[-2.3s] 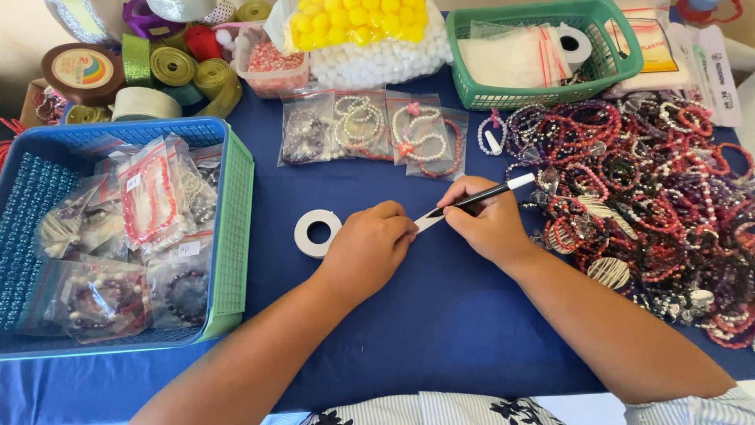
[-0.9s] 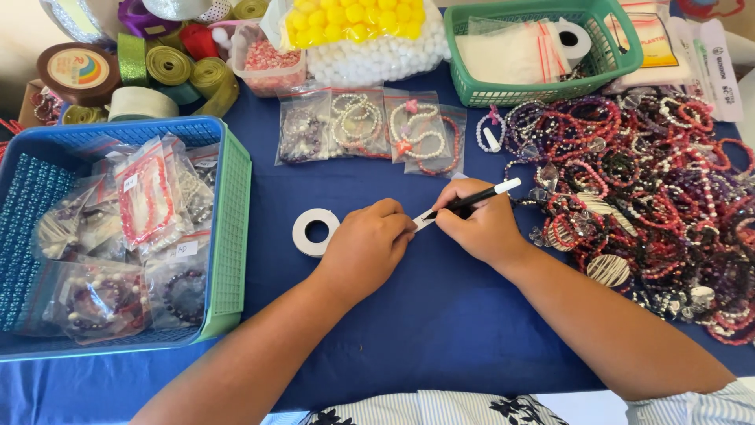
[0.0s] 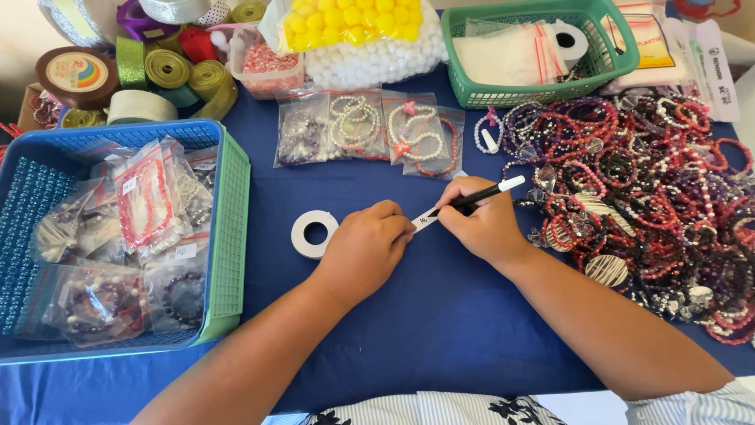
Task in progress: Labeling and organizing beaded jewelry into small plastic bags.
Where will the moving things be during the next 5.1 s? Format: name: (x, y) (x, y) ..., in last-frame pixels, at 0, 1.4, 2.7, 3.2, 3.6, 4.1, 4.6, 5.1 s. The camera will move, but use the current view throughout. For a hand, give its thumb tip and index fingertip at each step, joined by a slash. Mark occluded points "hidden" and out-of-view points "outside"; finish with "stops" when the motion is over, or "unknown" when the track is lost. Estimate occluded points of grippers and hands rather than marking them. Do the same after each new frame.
black pen with white cap: (477, 196) (477, 168) stops
small white label sticker: (422, 221) (419, 218) hidden (421, 207) (422, 207) (373, 130) (335, 100) (337, 98)
left hand: (411, 235)/(410, 233) (410, 225)/(408, 222) (403, 222)/(414, 205) (425, 222)/(418, 207) (417, 223)/(416, 214) (342, 142)/(315, 110) (326, 140)/(285, 107) (327, 122)/(307, 115)
right hand: (442, 208)/(443, 210) (486, 177)/(466, 156) (433, 215)/(435, 191) (427, 222)/(428, 195) (427, 215)/(426, 184) (382, 136)/(388, 106) (344, 113)/(350, 78) (352, 116)/(360, 74)

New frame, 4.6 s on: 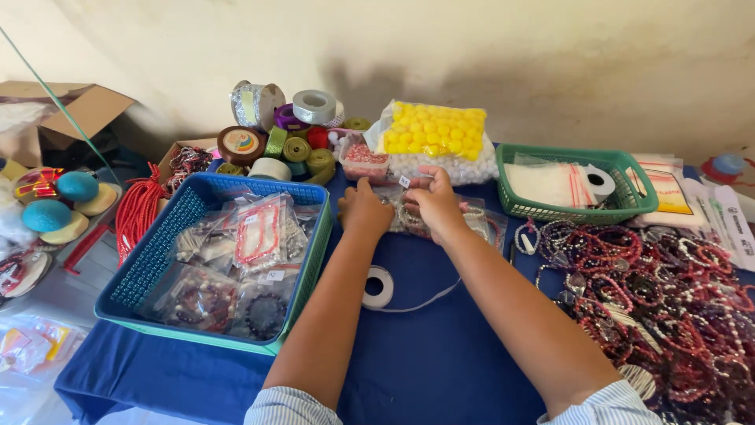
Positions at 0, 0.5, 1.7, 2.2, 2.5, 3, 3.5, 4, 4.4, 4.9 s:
small white label sticker: (405, 182) (409, 180) (472, 267) (467, 275) (467, 273) (467, 275) (468, 279) (464, 271) (461, 266) (474, 260)
zip bag of dark beaded bracelets: (385, 203) (386, 203) (460, 293) (460, 284) (460, 283) (462, 283) (464, 285) (462, 278) (460, 278) (469, 275)
left hand: (391, 210)/(365, 180) (394, 197)/(380, 189) (457, 280)/(466, 261) (453, 275)/(460, 255) (458, 278)/(457, 253) (459, 279)/(455, 246) (460, 281)/(450, 243) (454, 275)/(448, 241) (451, 270)/(455, 246) (457, 283)/(446, 239)
right hand: (410, 192)/(419, 169) (417, 195)/(429, 166) (484, 271)/(493, 248) (481, 277)/(489, 254) (478, 278)/(492, 255) (476, 279)/(488, 251) (480, 275)/(506, 239) (477, 284)/(495, 245) (478, 281)/(498, 265) (481, 278)/(483, 268)

